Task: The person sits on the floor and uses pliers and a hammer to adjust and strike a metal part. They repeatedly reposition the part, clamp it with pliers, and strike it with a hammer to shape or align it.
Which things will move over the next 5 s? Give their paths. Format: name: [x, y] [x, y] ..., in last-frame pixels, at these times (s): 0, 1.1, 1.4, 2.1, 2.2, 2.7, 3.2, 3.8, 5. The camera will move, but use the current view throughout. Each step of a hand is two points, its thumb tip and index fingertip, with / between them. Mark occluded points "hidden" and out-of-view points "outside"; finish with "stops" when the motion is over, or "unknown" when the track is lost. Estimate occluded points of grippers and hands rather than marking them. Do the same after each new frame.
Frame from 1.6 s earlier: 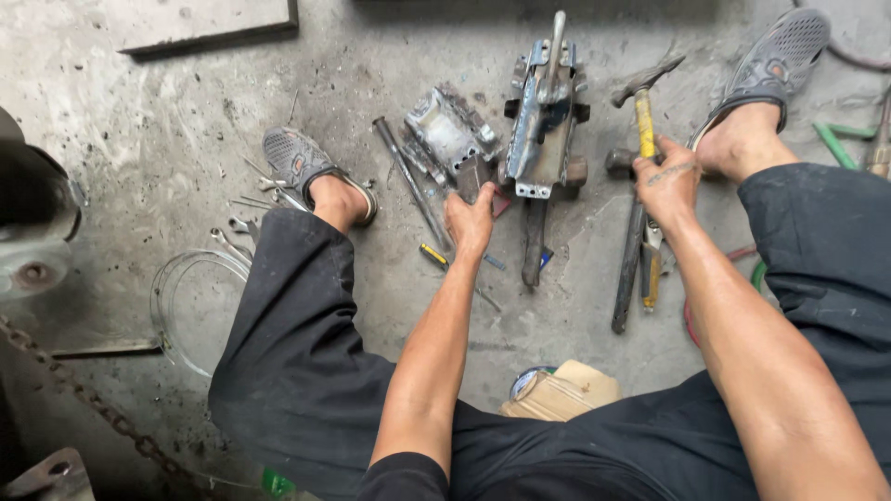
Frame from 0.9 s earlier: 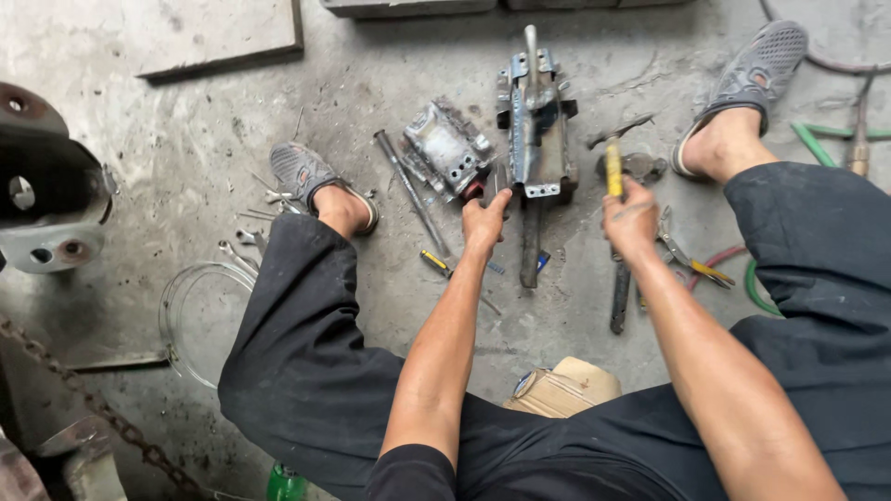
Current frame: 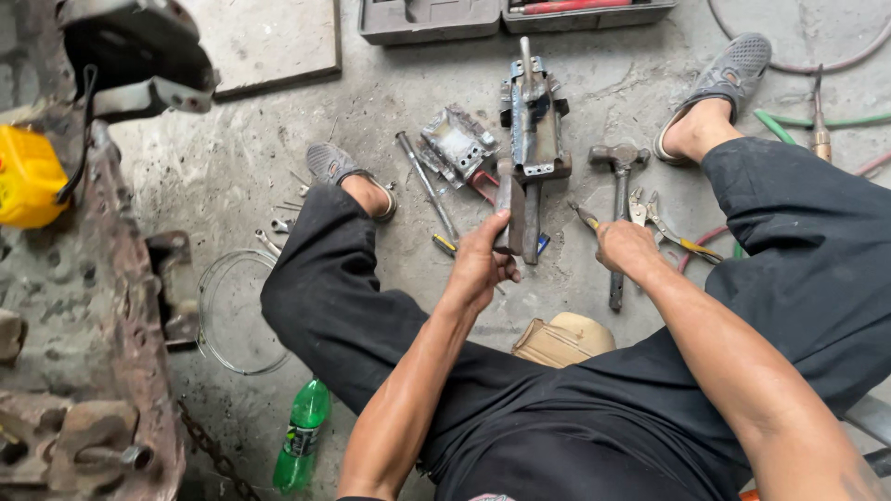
yellow-handled hammer: [590, 221] [589, 246] [589, 246] [583, 247] [584, 247] [585, 249] [590, 254] [597, 250] [563, 167]
steel dolly block: [510, 212] [550, 296] [550, 296] [550, 298] [550, 298] [569, 305] [578, 274] [582, 243] [535, 195]
left hand: [502, 217]/[514, 235] [554, 299]/[551, 320] [554, 300]/[551, 322] [554, 302]/[553, 321] [554, 301]/[552, 322] [561, 312]/[569, 323] [582, 278]/[590, 294] [577, 231]/[594, 241] [510, 188]/[534, 186]
right hand: [604, 247]/[606, 238] [608, 258]/[609, 245] [607, 256]/[607, 247] [602, 264]/[603, 253] [599, 265]/[603, 252] [595, 258]/[602, 245] [598, 257]/[602, 243] [603, 264]/[612, 250] [584, 213]/[584, 180]

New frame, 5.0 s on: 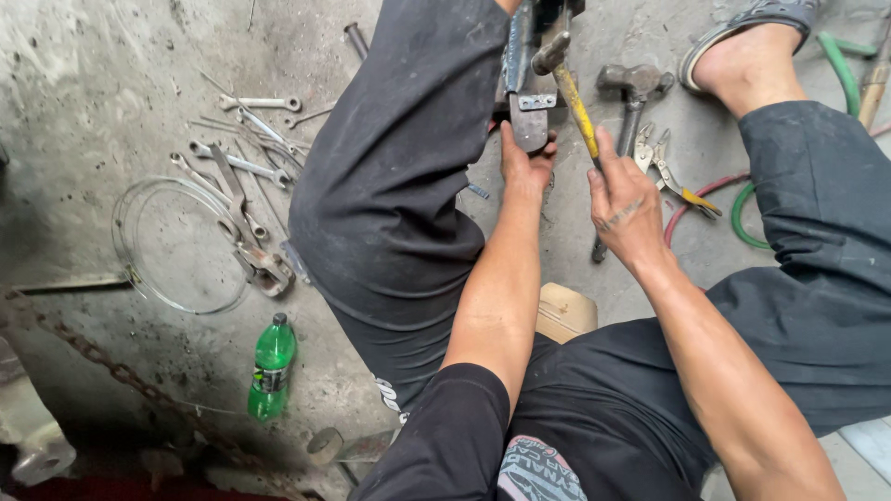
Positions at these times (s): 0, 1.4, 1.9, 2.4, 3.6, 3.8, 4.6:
yellow-handled hammer: [576, 109] [560, 129] [561, 121] [572, 101] [583, 119] [581, 132] [591, 105]
right hand: [593, 173]/[601, 130] [581, 181]/[580, 135] [584, 175]/[584, 133] [592, 170]/[597, 126] [602, 177]/[607, 135] [597, 184]/[599, 138] [598, 168]/[617, 127]

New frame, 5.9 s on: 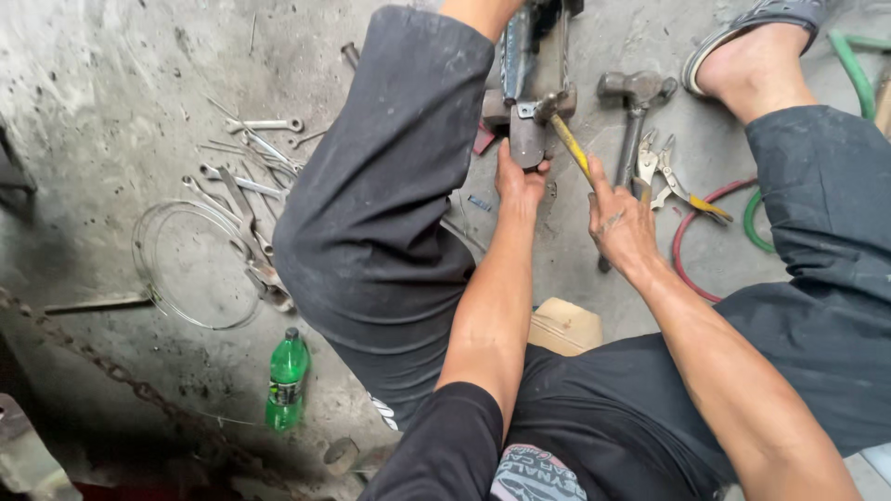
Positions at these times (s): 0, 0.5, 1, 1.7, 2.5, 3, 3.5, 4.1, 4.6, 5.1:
yellow-handled hammer: [571, 143] [564, 131] [575, 138] [608, 162] [606, 207] [602, 211] [593, 202] [593, 209] [587, 199] [620, 160]
steel dolly block: [526, 141] [527, 140] [526, 139] [568, 188] hidden hidden [552, 196] stops
left hand: [502, 129]/[522, 123] [502, 131]/[521, 125] [502, 130]/[527, 124] [570, 176]/[570, 172] [628, 402]/[632, 372] [525, 293]/[529, 254] [423, 204]/[422, 172] [469, 253]/[475, 205] [491, 281]/[508, 238] [326, 25]/[335, 15]
right hand: [594, 198]/[591, 151] [587, 187]/[586, 143] [593, 194]/[597, 149] [618, 221]/[618, 188] [592, 246]/[589, 231] [576, 255]/[575, 244] [575, 251]/[571, 238] [578, 261]/[569, 247] [577, 244]/[578, 235] [628, 178]/[631, 152]

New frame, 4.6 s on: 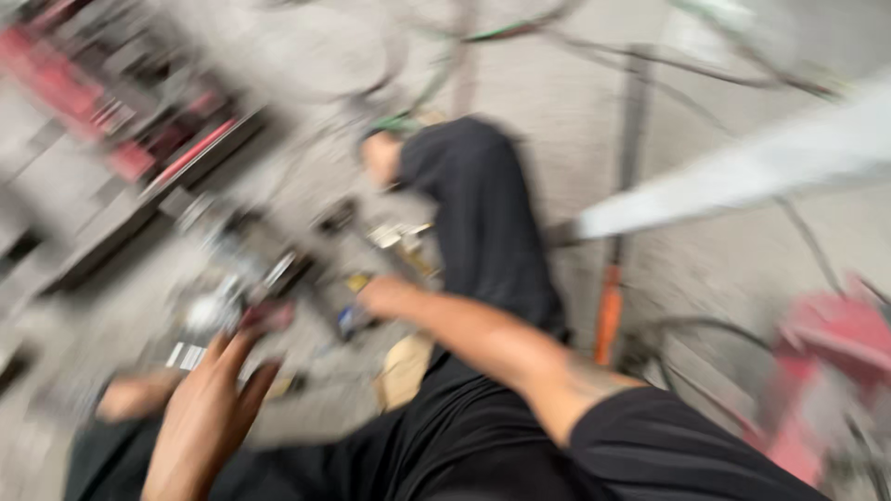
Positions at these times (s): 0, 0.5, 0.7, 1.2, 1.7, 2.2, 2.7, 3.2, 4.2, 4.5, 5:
yellow-handled hammer: [359, 283] [333, 262] [339, 254] [325, 249] [326, 251] [317, 254] [304, 246] [316, 258] [326, 265] stops
locking pliers: [402, 242] [402, 242] [402, 242] [402, 242] [402, 242] [402, 242] [402, 242] [402, 242] [389, 234] [384, 234] [381, 225]
left hand: [269, 371]/[255, 338] outside [1, 324]/[19, 332] [7, 282]/[8, 276] outside [7, 276]/outside [10, 290]/[16, 285] [65, 281]/[65, 279] [86, 292]/[81, 289] [94, 290]/[83, 286] [112, 279]/[103, 274]
right hand: [374, 309]/[372, 304] [358, 252]/[351, 240] [360, 241]/[360, 228] [339, 244]/[329, 226] [349, 235]/[340, 222] [336, 237]/[327, 224] [330, 249]/[316, 236] [324, 254]/[316, 245] [407, 252]/[395, 230] [397, 269]/[384, 218] [376, 252]/[384, 210]

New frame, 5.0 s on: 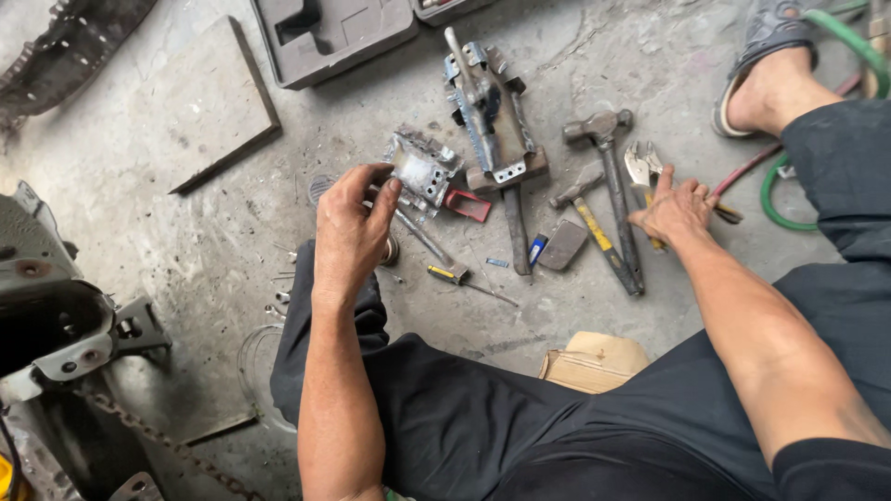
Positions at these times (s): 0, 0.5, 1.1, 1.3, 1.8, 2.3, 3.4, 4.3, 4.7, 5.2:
locking pliers: [651, 181] [615, 132] [533, 217] [534, 209] [539, 167] [548, 187] [544, 202] [544, 195] [541, 203] [542, 189]
welded metal bracket with tow loop: [487, 111] [487, 111] [487, 111] [483, 106] [485, 82] [458, 120] stops
left hand: [397, 182]/[389, 167] [398, 184]/[390, 171] [370, 203]/[362, 190] [375, 201]/[367, 186] [382, 197]/[375, 183] [384, 204]/[374, 190] [363, 200]/[348, 190] [374, 196]/[360, 189] [376, 195]/[360, 189] [383, 202]/[369, 195]
right hand: [624, 212]/[667, 162] [660, 137]/[602, 128] [539, 250]/[527, 213] [531, 239]/[528, 205] [547, 212]/[553, 162] [563, 231]/[565, 176] [553, 228]/[541, 219] [550, 230]/[545, 195] [557, 231]/[531, 225] [560, 215]/[545, 211]

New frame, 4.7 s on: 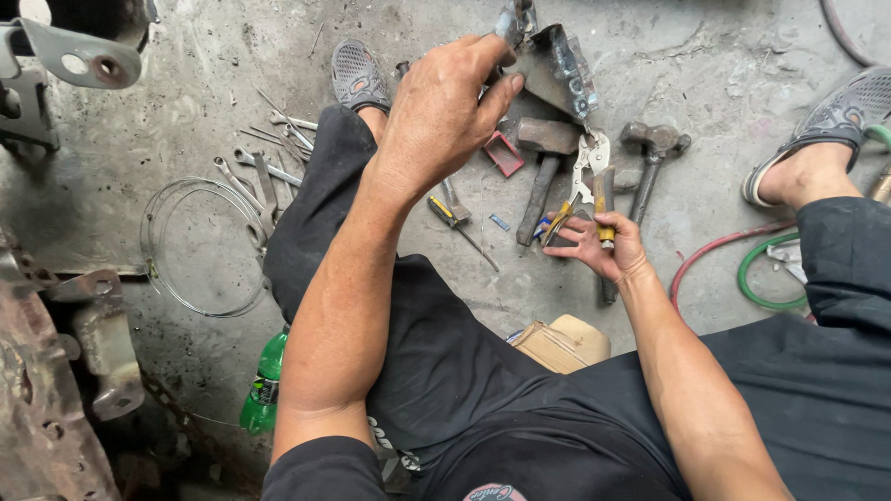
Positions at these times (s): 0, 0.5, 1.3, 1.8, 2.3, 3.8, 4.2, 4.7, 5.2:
left hand: [518, 82]/[500, 66] [517, 93]/[501, 79] [588, 189]/[587, 198] [605, 190]/[605, 184] [611, 215]/[613, 204] [605, 191]/[620, 180] [603, 201]/[615, 190] stops
right hand: [598, 217]/[565, 202] [598, 205]/[578, 196] [580, 206]/[573, 200] [596, 237]/[603, 222] [608, 247]/[610, 229] [618, 231]/[612, 250] [626, 228]/[611, 245] [644, 225]/[618, 244] [622, 232]/[614, 255]

